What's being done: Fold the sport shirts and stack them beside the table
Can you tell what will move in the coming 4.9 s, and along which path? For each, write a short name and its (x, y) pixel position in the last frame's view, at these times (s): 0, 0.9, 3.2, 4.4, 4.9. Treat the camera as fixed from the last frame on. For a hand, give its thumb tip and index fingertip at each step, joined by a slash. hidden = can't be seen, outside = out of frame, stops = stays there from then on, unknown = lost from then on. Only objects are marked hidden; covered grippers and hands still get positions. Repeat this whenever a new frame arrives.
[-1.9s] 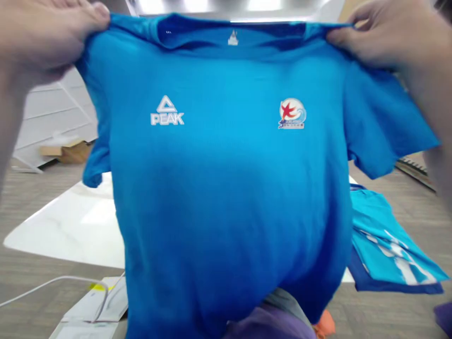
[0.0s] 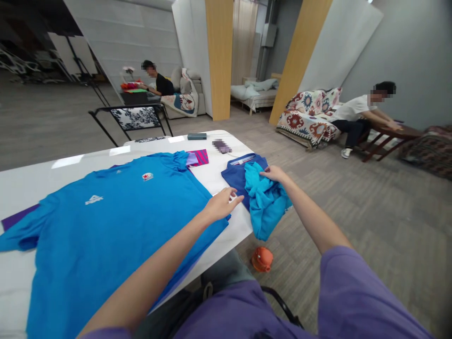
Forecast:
turquoise T-shirt with green logo: (265, 198) (226, 138) (174, 209) (154, 212) (154, 212)
royal blue polo shirt with striped trim: (237, 176) (237, 176) (237, 176) (267, 172) (286, 146)
left hand: (243, 197)/(238, 193) outside/(102, 39) (126, 177)/(114, 176) (215, 183)/(208, 177) (280, 139)/(270, 136)
right hand: (259, 173)/(263, 173) (342, 2)/(330, 19) (222, 149)/(225, 146) (260, 146)/(263, 145) (334, 91)/(335, 83)

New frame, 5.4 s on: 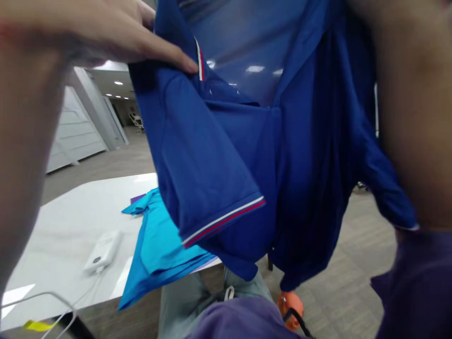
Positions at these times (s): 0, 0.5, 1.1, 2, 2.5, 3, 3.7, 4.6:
royal blue polo shirt with striped trim: (261, 160) (206, 184) (196, 226) (195, 218) (195, 213) stops
blue Yantai Marathon T-shirt: (304, 216) (304, 216) (304, 216) (304, 216) (286, 214) (289, 218) (288, 221) (274, 187)
left hand: (166, 44)/(170, 64) (123, 123)/(104, 139) (162, 184)/(153, 181) unknown

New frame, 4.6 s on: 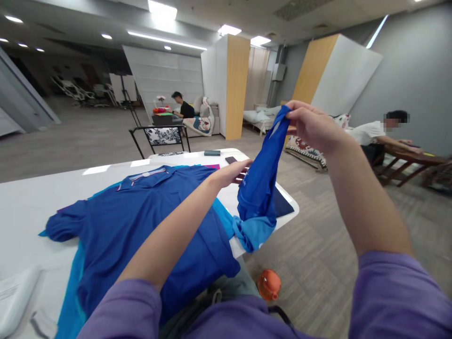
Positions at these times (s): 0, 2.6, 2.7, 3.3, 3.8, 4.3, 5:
blue Yantai Marathon T-shirt: (260, 184) (159, 222) (159, 224) (154, 224) stops
navy T-shirt with patterned shoulders: (282, 203) (282, 203) (282, 203) (270, 200) (267, 210) (267, 211) (283, 142)
left hand: (259, 158)/(256, 169) (110, 169)/(102, 171) (116, 173)/(106, 172) (164, 164)/(152, 160) (228, 188)/(225, 186) (253, 178)/(248, 179) (237, 147)/(240, 149)
right hand: (282, 117)/(284, 116) (175, 156)/(181, 154) (174, 161)/(180, 157) (257, 188)/(261, 186) (268, 188)/(270, 187) (270, 173)/(272, 175) (330, 105)/(288, 129)

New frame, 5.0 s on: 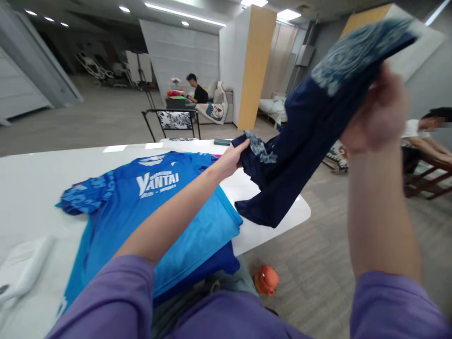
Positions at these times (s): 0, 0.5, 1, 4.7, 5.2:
royal blue polo shirt with striped trim: (215, 264) (215, 264) (215, 264) hidden (123, 168)
blue Yantai Marathon T-shirt: (152, 212) (152, 212) (152, 212) hidden (124, 157)
navy T-shirt with patterned shoulders: (304, 137) (202, 197) (162, 222) hidden (120, 151)
magenta striped shirt: (224, 160) (224, 160) (224, 160) hidden (147, 153)

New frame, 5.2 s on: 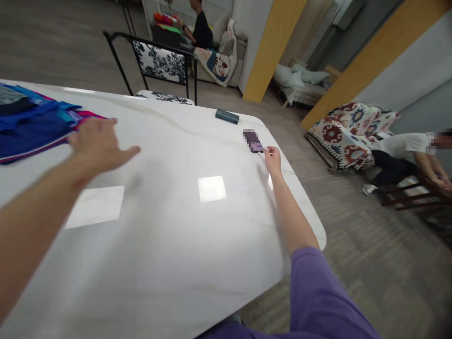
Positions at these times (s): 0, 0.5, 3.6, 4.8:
smartphone with charging cable: (254, 141) (250, 147) (231, 196) (228, 192)
left hand: (150, 142)/(124, 125) (215, 197)/(206, 175) unknown
right hand: (264, 148)/(267, 148) (249, 159)/(259, 150) (231, 187)/(229, 175) (224, 218)/(239, 189)

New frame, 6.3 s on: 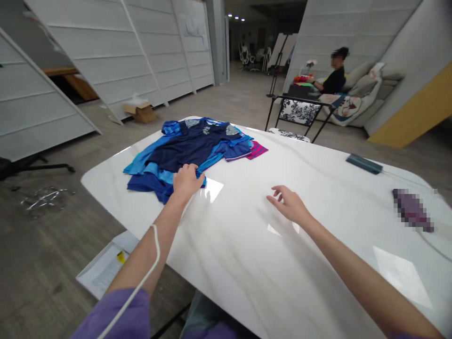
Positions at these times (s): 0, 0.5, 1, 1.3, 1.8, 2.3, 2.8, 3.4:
navy T-shirt with patterned shoulders: (187, 148) (190, 147) (199, 154) (238, 197) (308, 264) (320, 247) (320, 247) (303, 245)
left hand: (202, 175)/(197, 169) (186, 165)/(185, 165) (210, 175)/(209, 178) (281, 250)/(280, 250) (375, 288)/(362, 268) (304, 175)/(297, 167) (291, 246)/(285, 221) (237, 253)/(234, 253)
right hand: (268, 197)/(272, 191) (223, 140)/(223, 137) (241, 133)/(244, 132) (287, 172)/(292, 164) (384, 236)/(396, 226) (347, 194)/(355, 190) (340, 288)/(346, 256) (275, 173)/(278, 174)

